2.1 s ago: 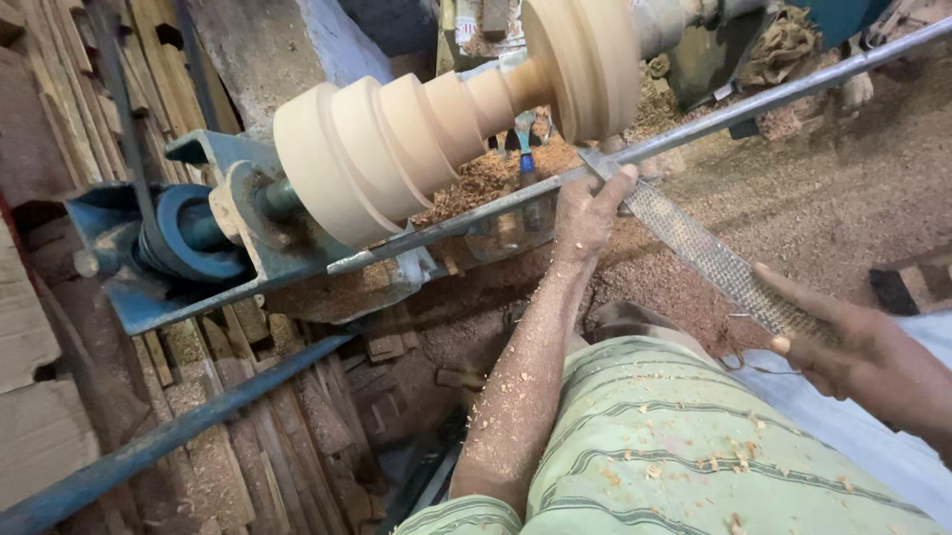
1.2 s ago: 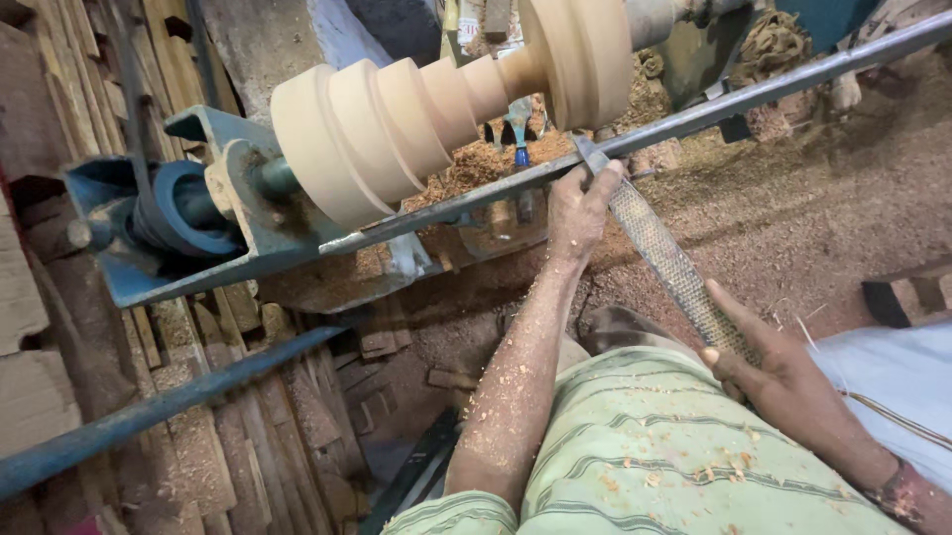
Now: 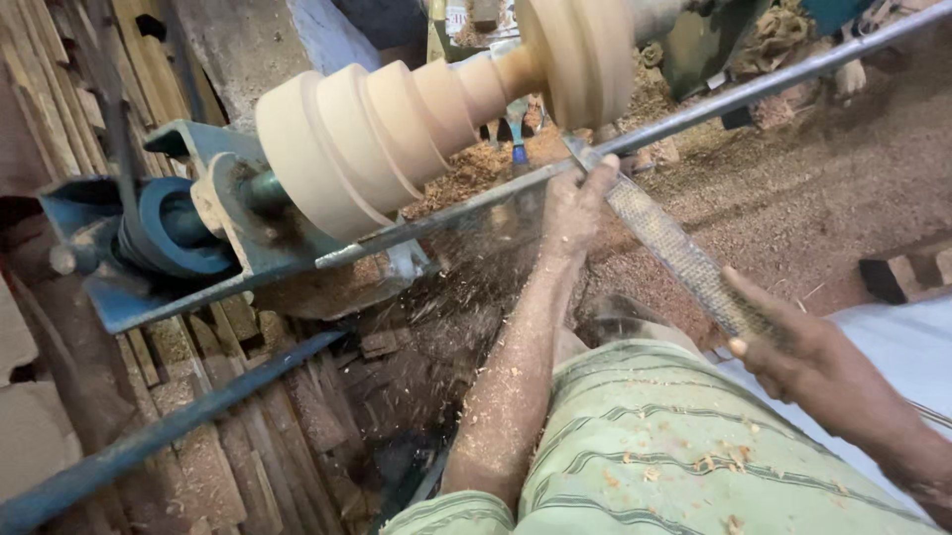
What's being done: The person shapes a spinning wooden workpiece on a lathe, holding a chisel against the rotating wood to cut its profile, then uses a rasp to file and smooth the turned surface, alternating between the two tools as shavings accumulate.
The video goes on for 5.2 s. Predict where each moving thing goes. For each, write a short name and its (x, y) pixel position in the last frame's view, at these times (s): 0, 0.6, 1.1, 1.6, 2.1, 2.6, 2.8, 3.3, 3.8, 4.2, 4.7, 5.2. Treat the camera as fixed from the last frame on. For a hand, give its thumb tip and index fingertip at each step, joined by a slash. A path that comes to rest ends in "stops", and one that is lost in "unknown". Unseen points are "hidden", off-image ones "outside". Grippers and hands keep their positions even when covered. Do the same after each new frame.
long steel rasp with chisel tip: (674, 250) (660, 269) (666, 269) (676, 261) (661, 274) (650, 276) (660, 274) (668, 272) (655, 279) (644, 270) (665, 273) (663, 266)
left hand: (611, 166)/(619, 174) (624, 179)/(614, 162) (626, 177)/(619, 162) (628, 174)/(623, 163) (633, 192)/(624, 181) (627, 181)/(625, 173) (628, 184)/(629, 176) (632, 180)/(633, 170) (640, 196)/(627, 184) (621, 173)/(604, 153) (628, 166)/(626, 160) (625, 171)/(612, 164)
right hand: (733, 350)/(737, 284) (701, 378)/(712, 300) (704, 374)/(718, 301) (730, 374)/(738, 301) (697, 376)/(713, 306) (680, 385)/(701, 314) (686, 380)/(710, 309) (705, 378)/(727, 310) (682, 386)/(703, 317) (673, 378)/(694, 308) (698, 376)/(716, 301) (699, 365)/(713, 288)

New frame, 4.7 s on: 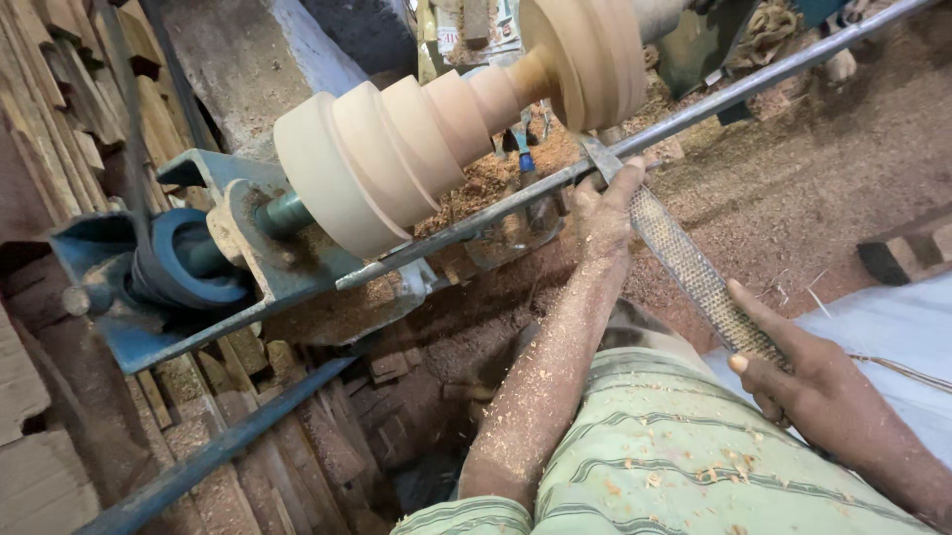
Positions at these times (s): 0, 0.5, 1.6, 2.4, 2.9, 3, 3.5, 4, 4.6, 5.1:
long steel rasp with chisel tip: (686, 267) (685, 260) (666, 270) (655, 279) (654, 270) (652, 270) (661, 276) (659, 272) (663, 271) (645, 246)
left hand: (639, 165)/(635, 160) (638, 170)/(622, 165) (634, 168)/(627, 162) (639, 182)/(638, 168) (628, 171)/(630, 167) (629, 171)/(631, 164) (636, 165)/(635, 158) (631, 164)/(640, 161) (626, 145)/(638, 146) (605, 170)/(592, 187)
right hand: (733, 369)/(741, 291) (733, 357)/(736, 278) (702, 378)/(722, 305) (676, 389)/(699, 315) (688, 382)/(706, 308) (682, 378)/(699, 299) (692, 393)/(715, 317) (687, 386)/(709, 312) (689, 370)/(710, 298) (694, 347)/(695, 267)

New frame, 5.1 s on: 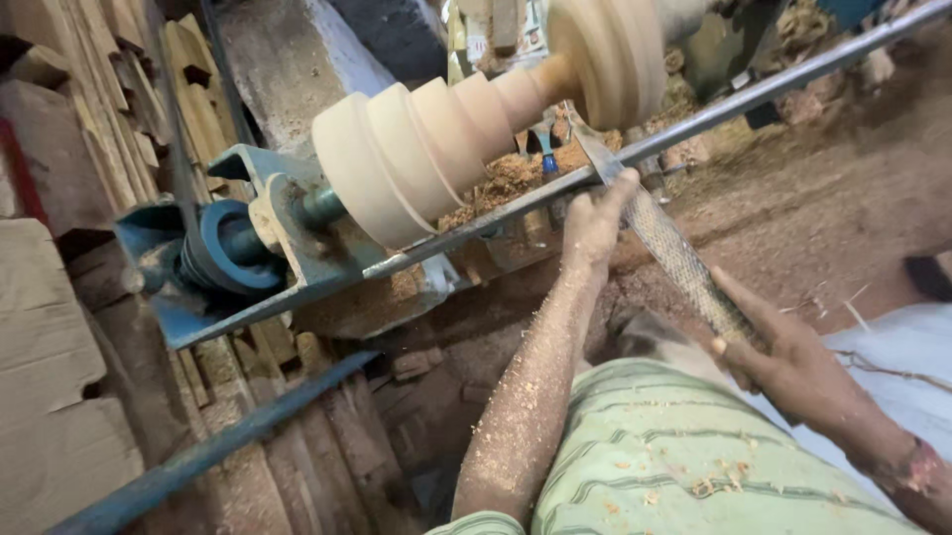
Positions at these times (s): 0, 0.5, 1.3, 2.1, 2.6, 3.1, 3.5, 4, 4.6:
long steel rasp with chisel tip: (668, 250) (656, 218) (669, 204) (671, 204) (676, 204) (672, 210) (673, 208) (675, 199) (663, 215)
left hand: (629, 174)/(616, 191) (584, 157)/(598, 169) (591, 156)/(601, 171) (594, 157)/(605, 172) (597, 158)/(604, 169) (594, 159)/(601, 171) (592, 157)/(603, 168) (592, 150)/(606, 164) (606, 165)/(610, 188)
right hand: (717, 352)/(719, 272) (724, 293)/(705, 228) (747, 267)/(716, 206) (760, 271)/(727, 209) (756, 264)/(722, 199) (760, 282)/(727, 222) (749, 275)/(723, 214) (744, 264)/(717, 191) (742, 291)/(723, 235)

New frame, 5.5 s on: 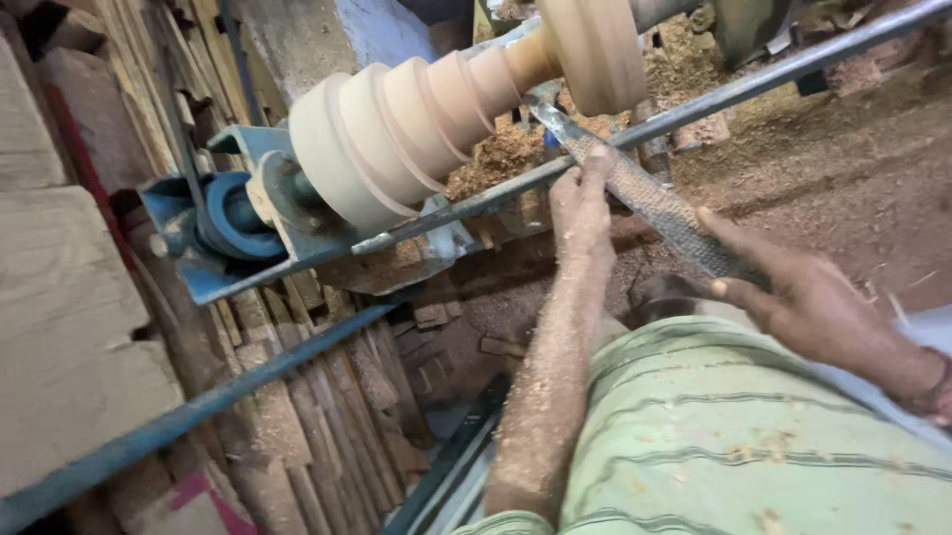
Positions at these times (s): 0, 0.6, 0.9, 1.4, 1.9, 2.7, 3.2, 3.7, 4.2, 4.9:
right hand: (718, 301)/(712, 226) (703, 300)/(706, 223) (706, 295)/(706, 215) (737, 287)/(728, 209) (713, 292)/(706, 210) (677, 308)/(688, 229) (682, 307)/(694, 231) (731, 295)/(722, 216) (684, 300)/(692, 222) (668, 304)/(682, 226)

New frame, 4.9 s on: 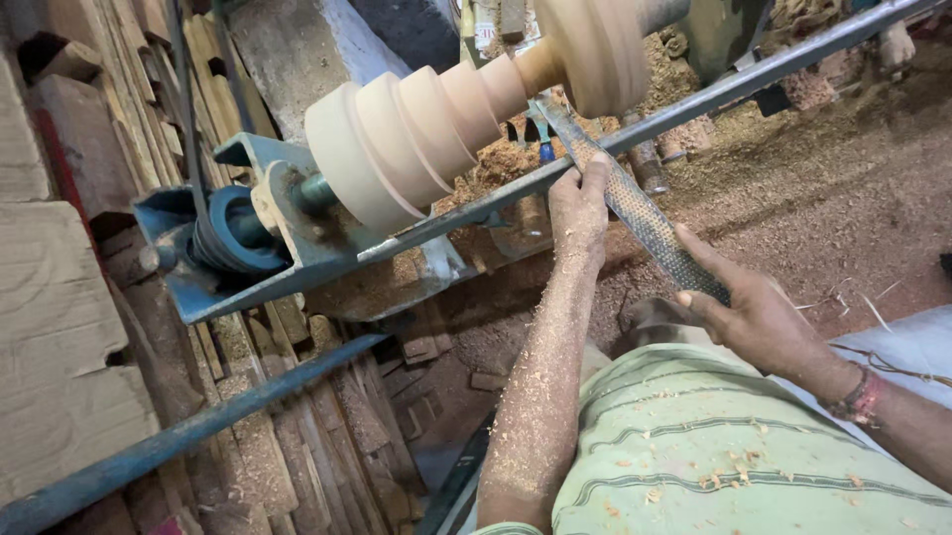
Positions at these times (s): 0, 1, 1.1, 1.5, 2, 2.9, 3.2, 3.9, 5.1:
long steel rasp with chisel tip: (631, 205) (638, 201) (638, 208) (640, 216) (618, 238) (578, 254) stops
left hand: (599, 156)/(615, 175) (602, 153)/(617, 174) (605, 158)/(618, 180) (613, 174)/(621, 189) (598, 171)/(614, 183) (584, 175)/(601, 203) (579, 182)/(603, 209) (585, 186)/(600, 204) (586, 190)/(600, 209)
right hand: (672, 301)/(678, 226) (693, 292)/(689, 215) (691, 302)/(698, 229) (691, 313)/(691, 240) (627, 328)/(652, 258) (549, 334)/(595, 271) (552, 339)/(601, 281) (547, 327)/(597, 265) (560, 339)/(606, 280)

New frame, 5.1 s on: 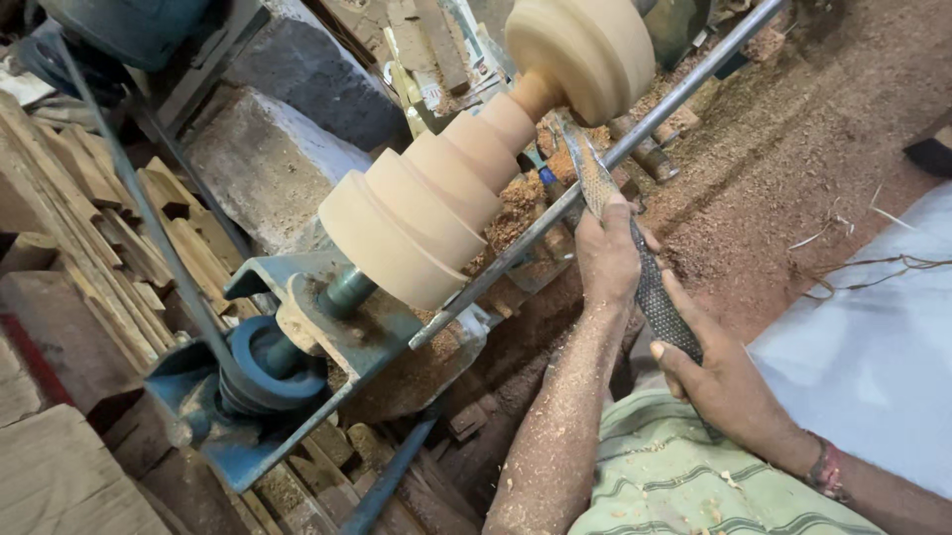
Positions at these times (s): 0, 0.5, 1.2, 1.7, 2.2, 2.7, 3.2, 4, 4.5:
long steel rasp with chisel tip: (635, 256) (625, 252) (625, 251) (616, 250) (619, 249) (620, 247) (617, 252) (588, 268) (577, 263)
left hand: (615, 195)/(633, 210) (611, 194)/(631, 210) (611, 197)/(626, 213) (605, 200)/(621, 213) (607, 198)/(621, 214) (608, 196)/(623, 212) (607, 196)/(620, 212) (581, 221)/(601, 241) (571, 213)/(587, 235)
right hand: (651, 351)/(668, 275) (635, 353)/(655, 278) (635, 354)/(656, 275) (619, 356)/(642, 278) (631, 358)/(649, 281) (629, 357)/(650, 276) (621, 359)/(640, 279) (580, 366)/(611, 285) (560, 354)/(599, 286)

